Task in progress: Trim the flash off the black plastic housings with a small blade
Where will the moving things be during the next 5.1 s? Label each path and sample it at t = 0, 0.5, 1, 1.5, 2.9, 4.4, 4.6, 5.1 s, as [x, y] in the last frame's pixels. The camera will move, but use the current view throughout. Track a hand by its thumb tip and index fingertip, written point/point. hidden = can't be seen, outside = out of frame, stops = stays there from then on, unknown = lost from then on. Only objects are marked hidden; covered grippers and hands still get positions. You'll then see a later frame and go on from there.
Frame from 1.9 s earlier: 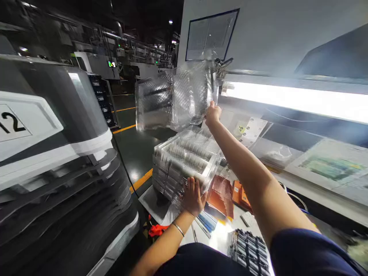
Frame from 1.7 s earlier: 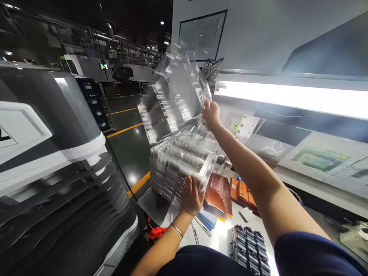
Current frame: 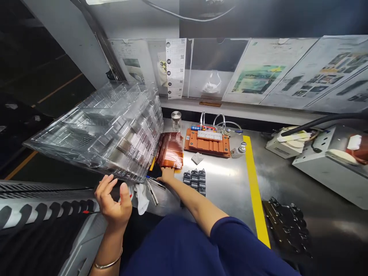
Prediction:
amber film strip: hidden hidden [166, 158] [169, 165] [184, 161] [226, 151] [218, 146] [212, 134]
left hand: [126, 185]/[119, 181] [133, 188]/[127, 184] [159, 180]/[158, 181] [166, 164]/[164, 164] [171, 158]/[175, 160] [248, 134]/[246, 132] [227, 136]/[223, 143] [203, 136]/[199, 139]
right hand: [157, 180]/[161, 170] [161, 175]/[160, 169] [172, 162]/[170, 162] [176, 172]/[174, 169] [203, 159]/[206, 163] [228, 157]/[224, 159] [229, 142]/[228, 144] [223, 140]/[224, 142]

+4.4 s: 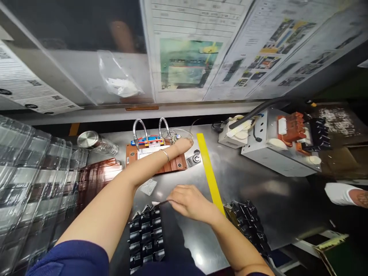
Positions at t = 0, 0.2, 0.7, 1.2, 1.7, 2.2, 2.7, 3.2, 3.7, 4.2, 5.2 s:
amber film strip: [163, 202] [155, 186] [152, 155] [154, 154] [153, 154] [152, 156] [152, 156] hidden hidden hidden hidden
black plastic housing: [158, 234] [158, 234] [158, 234] [158, 234] [158, 234] [160, 223] [156, 169] [158, 157] [156, 154] [157, 205] [92, 255]
small white wipe: [148, 187] [148, 187] [148, 187] [148, 187] [148, 187] [148, 187] [148, 187] [148, 187] [148, 187] [148, 187] [113, 265]
left hand: [197, 139]/[195, 135] [170, 156]/[169, 164] [143, 157]/[139, 163] [140, 156]/[139, 160] [143, 158]/[136, 162] [131, 177]/[130, 184] [151, 173]/[154, 169] [151, 164]/[157, 159] [145, 158]/[142, 152] [135, 233]/[141, 223] outside
right hand: [171, 201]/[168, 203] [173, 168]/[172, 169] [171, 156]/[172, 157] unknown

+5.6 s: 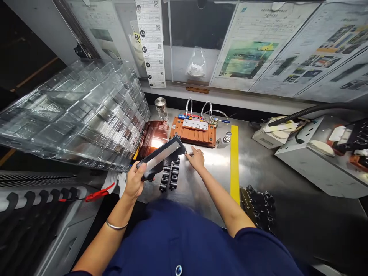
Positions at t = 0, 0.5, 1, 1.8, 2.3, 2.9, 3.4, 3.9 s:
amber film strip: hidden hidden hidden hidden [142, 152] [142, 158] [152, 152] [198, 150]
black plastic housing: [161, 157] [99, 150] [77, 142] [44, 130] [44, 130] [44, 130] [44, 130] hidden
left hand: [145, 163]/[144, 165] [90, 160]/[92, 158] unknown
right hand: [187, 152]/[192, 146] [187, 152]/[192, 145] [166, 152]/[166, 145] [153, 155]/[151, 153] [147, 151]/[145, 150] [146, 156]/[145, 157] [169, 148]/[170, 152] [207, 153]/[205, 155]

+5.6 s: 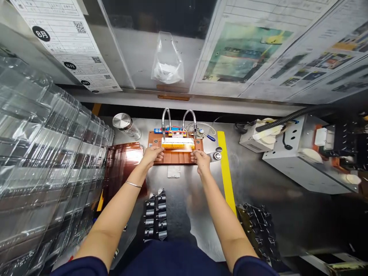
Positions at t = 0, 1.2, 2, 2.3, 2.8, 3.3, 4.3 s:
black plastic housing: [162, 215] [162, 215] [170, 165] [177, 157] [179, 147] [177, 144] [139, 198]
left hand: [164, 147]/[164, 150] [165, 146]/[160, 149] [149, 161]/[151, 158] [172, 162]/[175, 160] [170, 155]/[177, 149] [168, 150]/[159, 143] [115, 224]/[121, 216]

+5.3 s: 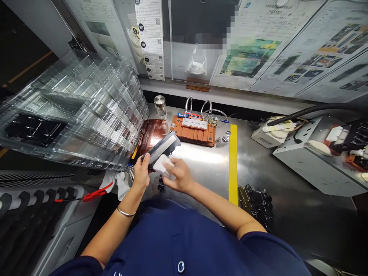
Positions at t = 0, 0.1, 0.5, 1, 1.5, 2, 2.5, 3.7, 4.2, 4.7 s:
black plastic housing: [163, 150] [161, 150] [162, 151] [166, 152] [167, 153] [169, 151] [168, 151] [144, 157] [58, 144] [41, 120]
small white wipe: [163, 164] [165, 160] [192, 141] [231, 140] [231, 140] [194, 147] [167, 168] [191, 147] stops
left hand: [148, 153]/[149, 155] [148, 153]/[148, 155] [148, 155]/[150, 157] [154, 154]/[154, 157] [156, 154]/[156, 158] [158, 154]/[159, 157] [154, 156]/[154, 158] [120, 160]/[127, 158] [30, 156]/[45, 164] [16, 126]/outside
right hand: [168, 168]/[167, 157] [168, 169]/[167, 158] [191, 149]/[193, 140] [227, 144]/[230, 139] [228, 144]/[231, 140] [194, 155]/[195, 145] [174, 171]/[171, 160] [200, 140]/[203, 137] [221, 123]/[223, 125] [205, 136]/[205, 132]

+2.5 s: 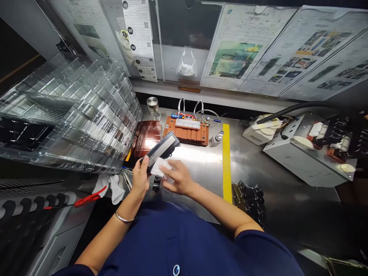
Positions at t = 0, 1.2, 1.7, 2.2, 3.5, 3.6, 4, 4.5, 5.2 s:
amber film strip: hidden hidden hidden hidden [126, 148] [124, 149] [127, 158] [128, 171] [142, 162]
black plastic housing: [162, 151] [137, 157] [45, 147] [27, 123] [35, 109] stops
small white wipe: [160, 167] [186, 147] stops
left hand: [147, 155]/[147, 158] [111, 160]/[119, 159] [12, 158]/[29, 166] outside [124, 154]/[130, 152] [123, 154]/[130, 153] [121, 160]/[129, 159] [125, 165]/[132, 166] [130, 164]/[137, 164]
right hand: [168, 170]/[164, 159] [194, 139]/[196, 136] [214, 122]/[215, 124] [198, 135]/[198, 131] [131, 143]/[133, 141] [125, 151]/[126, 148] [123, 160]/[125, 157] [124, 164]/[127, 169] [130, 168]/[133, 151]

